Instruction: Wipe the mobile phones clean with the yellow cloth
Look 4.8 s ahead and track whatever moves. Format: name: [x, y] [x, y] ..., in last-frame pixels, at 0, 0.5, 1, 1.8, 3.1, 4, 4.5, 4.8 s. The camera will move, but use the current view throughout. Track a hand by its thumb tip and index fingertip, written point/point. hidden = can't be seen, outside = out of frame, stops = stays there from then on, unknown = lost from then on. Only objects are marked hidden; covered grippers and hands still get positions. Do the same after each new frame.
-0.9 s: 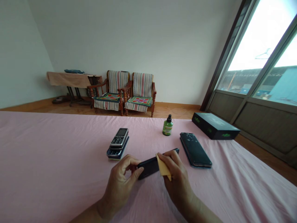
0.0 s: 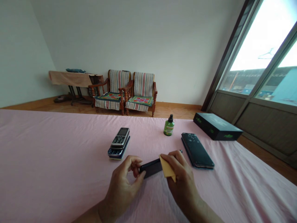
dark blue smartphone: [158, 165] [164, 164] [162, 164] [160, 166] [160, 162] [158, 167] [156, 160] [157, 160]
yellow cloth: [167, 167] [145, 186] [187, 153] [185, 154] [160, 175] [175, 177] [167, 183] [161, 181]
left hand: [142, 170]/[143, 166] [142, 175]/[141, 159] [143, 175]/[146, 174] [144, 181]/[149, 182] [143, 173]/[145, 172] [143, 171]/[147, 169] [143, 171]/[146, 172] [146, 172]/[149, 173]
right hand: [172, 171]/[160, 157] [151, 183]/[135, 174] [185, 153]/[180, 151] [182, 153]/[177, 149] [163, 174]/[153, 175] [173, 175]/[168, 169] [173, 185]/[164, 169] [168, 190]/[159, 173]

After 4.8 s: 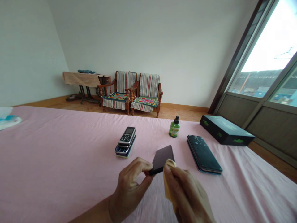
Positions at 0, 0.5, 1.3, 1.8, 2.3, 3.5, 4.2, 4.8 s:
dark blue smartphone: [163, 159] [164, 160] [166, 171] [159, 157] [160, 162] [162, 167] [158, 158] [161, 166]
yellow cloth: [168, 180] [161, 190] [184, 162] [183, 164] [176, 170] [179, 169] [189, 163] [189, 160]
left hand: [152, 170]/[155, 172] [153, 172]/[155, 174] [150, 184]/[159, 185] [149, 172]/[150, 173] [163, 182]/[160, 169] [160, 191]/[157, 178] [151, 165]/[150, 167] [157, 181]/[156, 173]
right hand: [174, 189]/[165, 172] [169, 191]/[156, 176] [182, 159]/[178, 156] [177, 157]/[176, 158] [171, 161]/[168, 162] [174, 160]/[171, 160] [182, 151]/[182, 155] [182, 151]/[181, 154]

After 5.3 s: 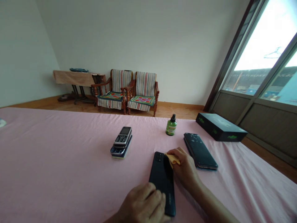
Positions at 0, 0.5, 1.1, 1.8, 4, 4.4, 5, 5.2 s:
dark blue smartphone: [162, 180] [163, 181] [161, 182] [162, 182] hidden [157, 180] [156, 178] [155, 178]
yellow cloth: [173, 160] [167, 166] [167, 164] [167, 157] [156, 157] [155, 164] [160, 166] [155, 168]
left hand: [170, 210]/[167, 199] [173, 214]/[167, 205] [170, 208]/[164, 208] [170, 210]/[164, 211] unknown
right hand: [175, 164]/[166, 157] [171, 168]/[161, 166] [169, 165]/[162, 166] [169, 158]/[162, 158] [160, 157]/[147, 153] [161, 165]/[147, 163] [166, 169]/[154, 169] [163, 171]/[148, 169]

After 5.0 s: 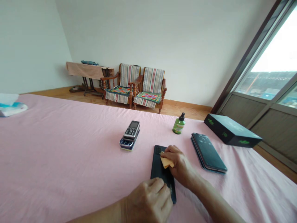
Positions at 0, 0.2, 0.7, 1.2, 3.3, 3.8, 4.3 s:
yellow cloth: [167, 162] [161, 163] [161, 165] [163, 152] [168, 153] [179, 202] [171, 164]
right hand: [173, 165]/[161, 164] [170, 167]/[154, 162] [168, 167]/[156, 167] [169, 154]/[156, 149] [168, 152]/[159, 149] [166, 196]/[159, 186] [170, 161]/[160, 156]

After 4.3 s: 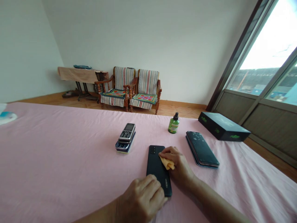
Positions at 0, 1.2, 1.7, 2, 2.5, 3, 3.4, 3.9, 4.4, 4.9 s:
dark blue smartphone: [158, 168] [156, 164] [156, 163] [155, 165] [155, 165] [154, 158] [156, 163] [157, 162] [156, 155] [152, 145]
yellow cloth: [167, 163] [164, 177] [162, 161] [155, 161] [158, 155] [155, 176] [168, 199] [171, 165] [173, 159] [179, 158]
left hand: [168, 196]/[163, 197] [163, 192]/[158, 182] [153, 175]/[151, 177] [156, 185]/[154, 183] [157, 192]/[154, 186] [156, 191]/[152, 170] [155, 191]/[152, 169] [157, 189]/[157, 169] [155, 177]/[157, 164] [146, 163]/[151, 152]
right hand: [166, 160]/[156, 156] [166, 180]/[152, 174] [163, 163]/[153, 158] [159, 160]/[151, 159] [162, 156]/[154, 155] [153, 175]/[146, 175] [161, 196]/[154, 198] [165, 166]/[159, 166] [167, 160]/[162, 156] [174, 159]/[169, 155]

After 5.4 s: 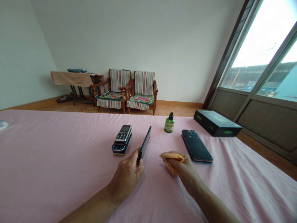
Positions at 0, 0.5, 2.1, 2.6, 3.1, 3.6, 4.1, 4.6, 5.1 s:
dark blue smartphone: [144, 144] [145, 150] hidden [199, 143] [198, 145] [197, 143] [198, 143] stops
yellow cloth: [171, 159] [172, 159] [220, 149] [214, 139] [205, 136] [204, 135] [205, 136] [187, 142] [169, 161]
right hand: [166, 160]/[161, 159] [167, 160]/[162, 158] [213, 147]/[209, 143] [205, 136]/[203, 137] [200, 132]/[199, 131] [199, 136]/[196, 136] [201, 136]/[197, 135] [183, 142]/[177, 140] [168, 165]/[159, 163]

